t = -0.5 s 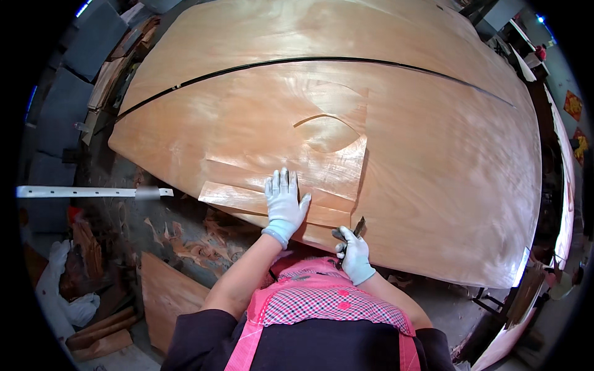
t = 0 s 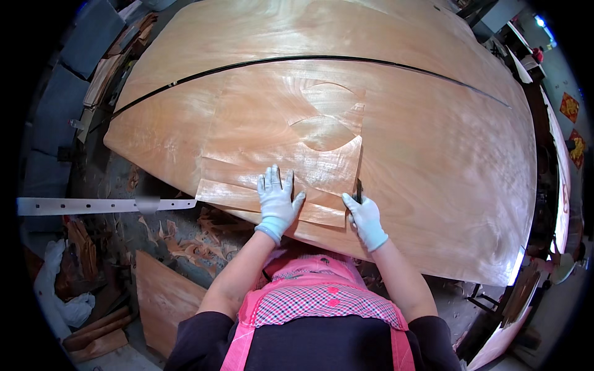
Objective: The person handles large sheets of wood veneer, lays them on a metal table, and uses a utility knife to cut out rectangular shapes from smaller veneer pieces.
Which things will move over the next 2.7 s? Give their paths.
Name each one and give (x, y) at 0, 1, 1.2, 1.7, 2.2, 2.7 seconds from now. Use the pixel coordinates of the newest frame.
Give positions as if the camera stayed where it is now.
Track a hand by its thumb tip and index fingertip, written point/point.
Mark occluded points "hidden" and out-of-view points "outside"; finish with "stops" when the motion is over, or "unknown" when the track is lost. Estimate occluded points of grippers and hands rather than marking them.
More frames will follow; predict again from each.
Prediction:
thin veneer piece with leaf-shaped cutouts: (283, 148) (286, 131) stops
black utility knife: (358, 195) (362, 175) (365, 173) (351, 182) (311, 188) (314, 204)
left hand: (301, 193)/(289, 170) (301, 169)/(292, 155) (307, 178)/(294, 157) (302, 174)/(288, 154) (285, 171)/(273, 153) (294, 174)/(280, 154)
right hand: (346, 192)/(348, 204) (351, 176)/(358, 185) (357, 173)/(365, 177) (342, 173)/(338, 171) (312, 196)/(314, 174) (321, 211)/(312, 187)

